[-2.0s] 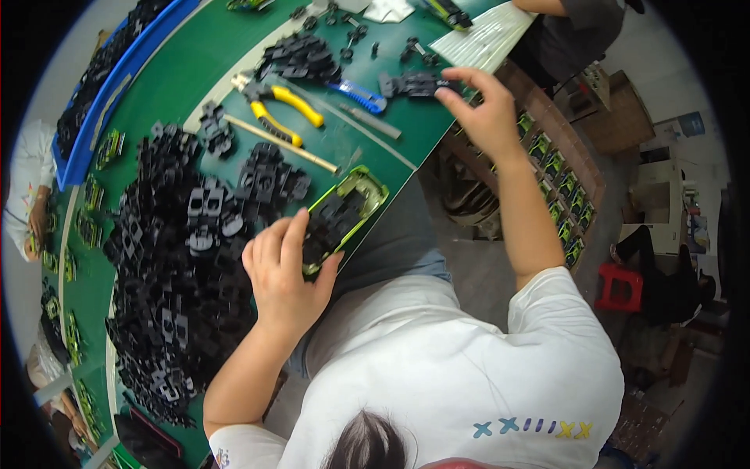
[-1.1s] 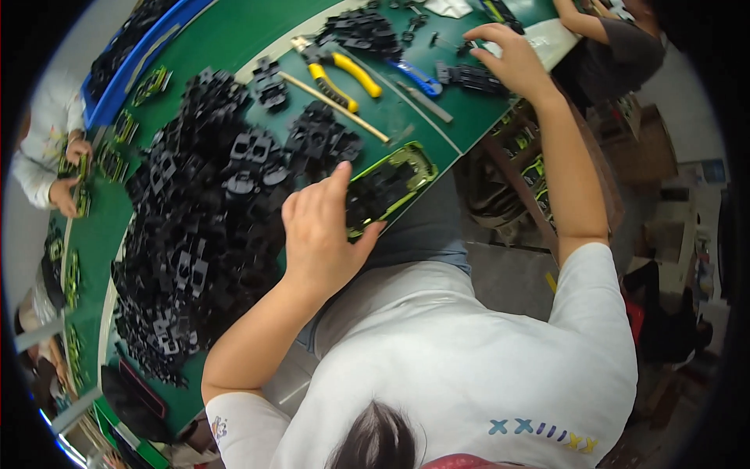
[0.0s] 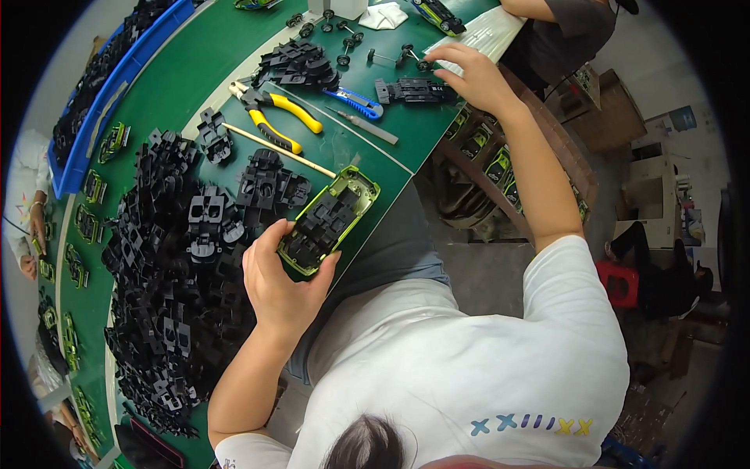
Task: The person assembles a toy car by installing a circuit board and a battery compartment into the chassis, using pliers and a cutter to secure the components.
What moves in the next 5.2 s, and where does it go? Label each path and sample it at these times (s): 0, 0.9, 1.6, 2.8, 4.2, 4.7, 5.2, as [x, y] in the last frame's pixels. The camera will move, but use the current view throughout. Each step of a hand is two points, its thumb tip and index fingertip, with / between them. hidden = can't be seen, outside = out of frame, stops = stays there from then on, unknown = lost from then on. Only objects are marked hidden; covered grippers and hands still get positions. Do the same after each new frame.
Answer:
black chassis plate: [414, 90] [414, 90] [414, 90] [414, 90] [408, 87] [423, 83] [439, 87]
axle with two black wheels: [415, 57] [313, 230] [310, 236] [306, 246] stops
left hand: [325, 255]/[280, 219] [329, 251]/[273, 201] [331, 248]/[273, 199] [326, 255]/[272, 201] [324, 256]/[271, 202] [323, 259]/[265, 205] [325, 254]/[261, 203]
right hand: [437, 71]/[429, 56] [344, 243]/[334, 234] [318, 262]/[321, 251] [377, 217]/[362, 177] [418, 102]/[402, 71] [426, 99]/[421, 67] [416, 72]/[442, 53]

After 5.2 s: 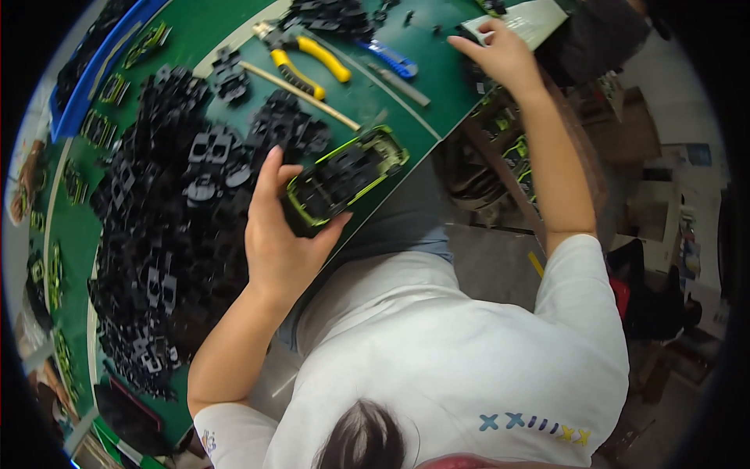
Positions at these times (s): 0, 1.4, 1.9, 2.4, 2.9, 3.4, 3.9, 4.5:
green toy car body: [347, 177] [348, 179] [352, 176] [346, 185] [349, 183] [348, 181] [346, 178] [366, 248]
black chassis plate: [476, 61] [346, 178] [353, 177] [349, 183] [353, 180] [353, 178] [349, 177] [367, 247]
left hand: [336, 213]/[274, 145] [338, 217]/[274, 146] [338, 219]/[303, 152] [340, 222]/[333, 169] [333, 225]/[333, 172] [334, 221]/[332, 171] [331, 219]/[330, 169] [371, 250]/[372, 222]
right hand: [454, 42]/[483, 29] [379, 194]/[348, 160] [385, 198]/[352, 145] [389, 197]/[365, 144] [401, 190]/[383, 145] [404, 160]/[409, 110] [376, 158]/[375, 138] [368, 242]/[348, 195]

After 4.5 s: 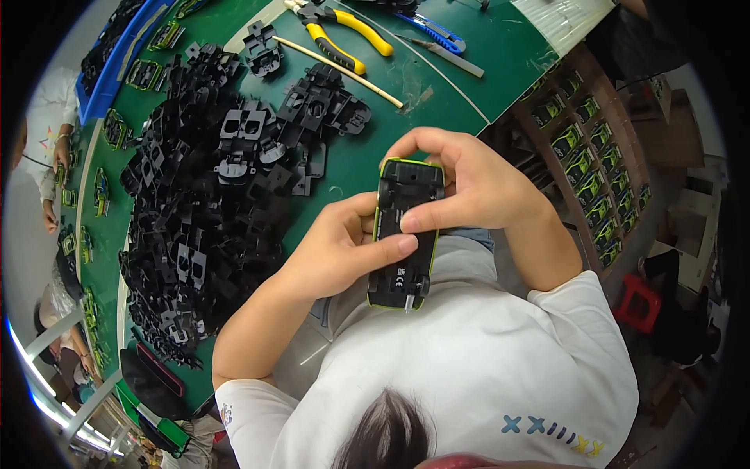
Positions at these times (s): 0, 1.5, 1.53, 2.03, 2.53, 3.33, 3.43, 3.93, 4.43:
green toy car body: [404, 234] [372, 199] [373, 201] [341, 201] [334, 110] outside outside outside outside
black chassis plate: [404, 234] [372, 199] [372, 201] [341, 199] [338, 104] outside outside outside outside
left hand: [409, 237]/[412, 207] [373, 188]/[375, 175] [374, 187]/[375, 174] [351, 176]/[340, 163] [315, 165]/[332, 152] [410, 226]/[401, 197] [410, 225]/[401, 198] [400, 221]/[399, 196] [388, 207]/[390, 192]
right hand: [406, 228]/[388, 177] [419, 293]/[411, 215] [403, 291]/[401, 213] [363, 228]/[364, 178] [373, 148]/[387, 98] outside outside outside [500, 5]/outside

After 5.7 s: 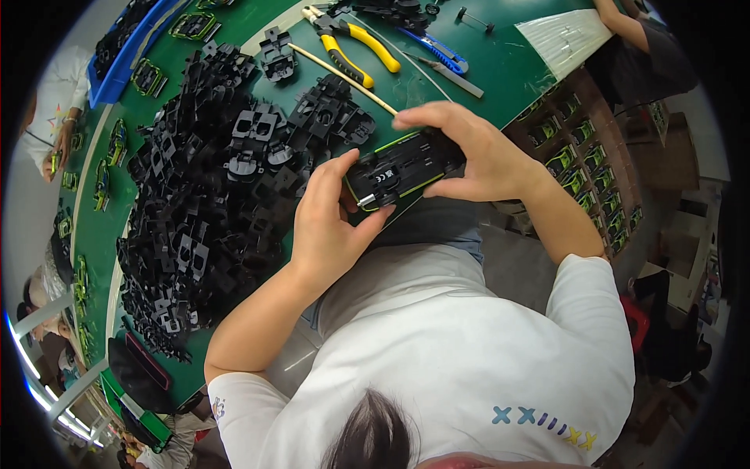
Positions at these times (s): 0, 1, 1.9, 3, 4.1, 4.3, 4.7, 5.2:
axle with two black wheels: hidden [449, 158] hidden hidden [445, 148] [446, 150] [432, 159] [443, 156]
left hand: [383, 210]/[355, 149] [376, 208]/[341, 140] [392, 214]/[360, 159] [382, 208]/[365, 164] [381, 214]/[354, 161] [377, 215]/[351, 160] [370, 221]/[334, 160] [389, 216]/[339, 218]
right hand: [427, 188]/[400, 117] [443, 187]/[430, 129] [377, 230]/[395, 133] [375, 210]/[412, 96] [410, 212]/[450, 86] [420, 206]/[459, 85] [422, 194]/[443, 97] [426, 192]/[444, 101]

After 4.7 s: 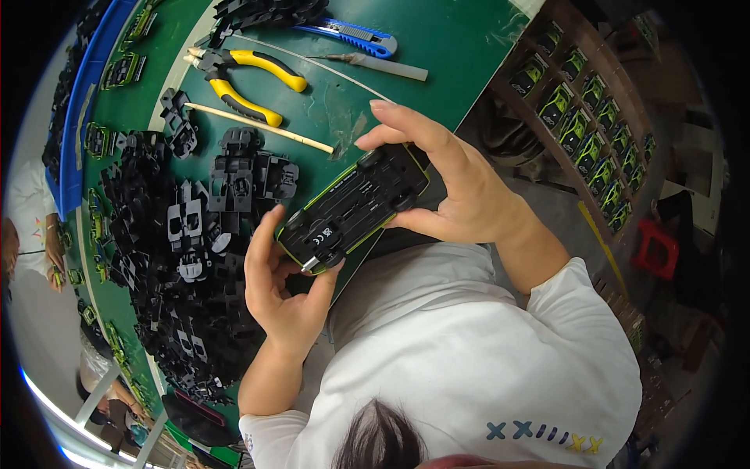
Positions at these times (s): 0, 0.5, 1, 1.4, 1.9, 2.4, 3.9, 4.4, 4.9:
green toy car body: [353, 208] [356, 203] [346, 197] [342, 186] [346, 191] [321, 218] [328, 276] [326, 269] [328, 293]
black chassis plate: [354, 208] [349, 206] [341, 203] [337, 188] [338, 193] [313, 231] [319, 289] [320, 283] [324, 309]
axle with two black wheels: [314, 238] [320, 226] [312, 219] [311, 203] [316, 206] [289, 221] [309, 247] [304, 241] [314, 265]
axle with two black wheels: [388, 179] [398, 175] [391, 170] hidden hidden hidden [359, 315] [359, 305] hidden
left hand: [341, 259]/[277, 215] [356, 256]/[303, 276] [339, 246]/[294, 265] [316, 243]/[291, 252] [330, 237]/[283, 215] [323, 316]/[276, 224] [325, 277]/[334, 236] [318, 268]/[331, 232] [339, 273]/[315, 238]
right hand: [387, 221]/[366, 112] [391, 218]/[373, 112] [385, 206]/[357, 109] [380, 205]/[337, 132] [373, 210]/[327, 155] [349, 261]/[321, 173] [391, 328]/[313, 181] [431, 301]/[346, 195] [315, 307]/[269, 252]

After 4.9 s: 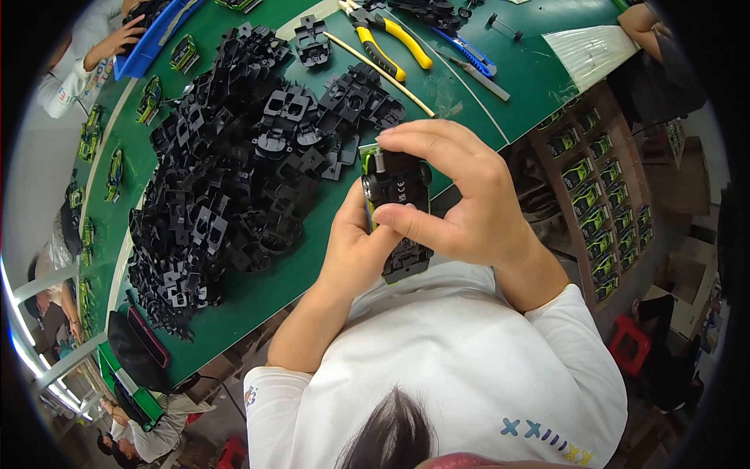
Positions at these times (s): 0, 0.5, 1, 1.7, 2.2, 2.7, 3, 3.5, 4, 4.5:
green toy car body: [396, 211] [417, 160] [429, 155] [430, 155] [426, 157] [418, 161] stops
black chassis plate: [403, 209] [420, 159] [433, 150] [432, 151] [429, 148] [506, 90] [535, 68] [545, 62] stops
axle with two black wheels: [396, 182] hidden hidden hidden hidden [445, 136] [445, 140] [445, 141] [487, 83] [483, 77]
axle with two black wheels: hidden hidden hidden hidden hidden [388, 180] [390, 182] [390, 182] [384, 155] [414, 84]
left hand: [406, 203]/[393, 171] [431, 206]/[395, 136] [419, 183]/[401, 137] [420, 186]/[400, 139] [418, 183]/[398, 124] [408, 196]/[367, 119] [409, 200]/[370, 124] [412, 199]/[371, 125] [418, 182]/[370, 113] [430, 100]/[421, 53]
right hand: [385, 215]/[386, 140] [431, 136]/[446, 104] [446, 130]/[455, 110] [447, 114]/[455, 105] [444, 106]/[460, 85] [554, 68]/[562, 66] [570, 54]/[580, 61] [457, 173]/[422, 112] [473, 111]/[482, 47] [475, 108]/[489, 37]

